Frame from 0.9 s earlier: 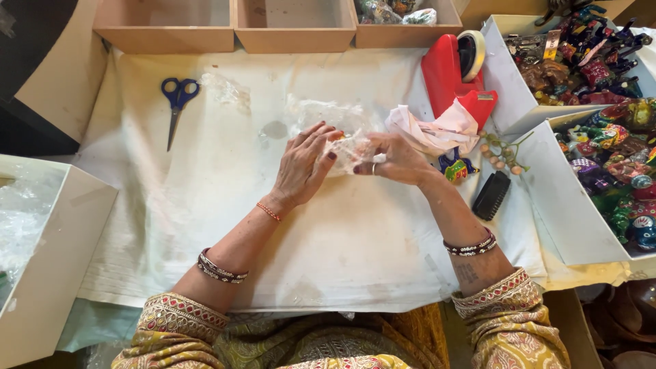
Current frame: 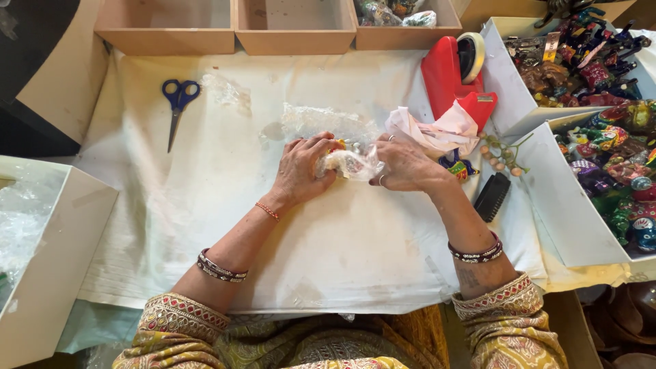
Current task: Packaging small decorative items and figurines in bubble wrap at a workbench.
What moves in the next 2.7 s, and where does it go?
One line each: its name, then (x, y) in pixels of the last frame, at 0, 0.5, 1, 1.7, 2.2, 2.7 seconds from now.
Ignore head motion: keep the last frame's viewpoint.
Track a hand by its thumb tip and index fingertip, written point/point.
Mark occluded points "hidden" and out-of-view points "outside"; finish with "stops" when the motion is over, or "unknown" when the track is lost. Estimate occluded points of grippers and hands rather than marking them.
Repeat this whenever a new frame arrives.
clear bubble wrap sheet: (336, 141) (336, 140) (330, 137) (321, 145) (319, 147) (313, 160)
small yellow painted figurine: (337, 153) (334, 156) (332, 151) (330, 157) (329, 160) (323, 173)
left hand: (331, 173)/(338, 148) (331, 173)/(334, 146) (331, 149)/(323, 146) (308, 135)/(306, 121) (294, 137)/(289, 118) (293, 133)/(286, 109)
right hand: (375, 183)/(366, 162) (379, 163)/(374, 156) (381, 126)/(391, 111) (337, 168)/(333, 144) (338, 172)/(326, 147) (333, 183)/(313, 159)

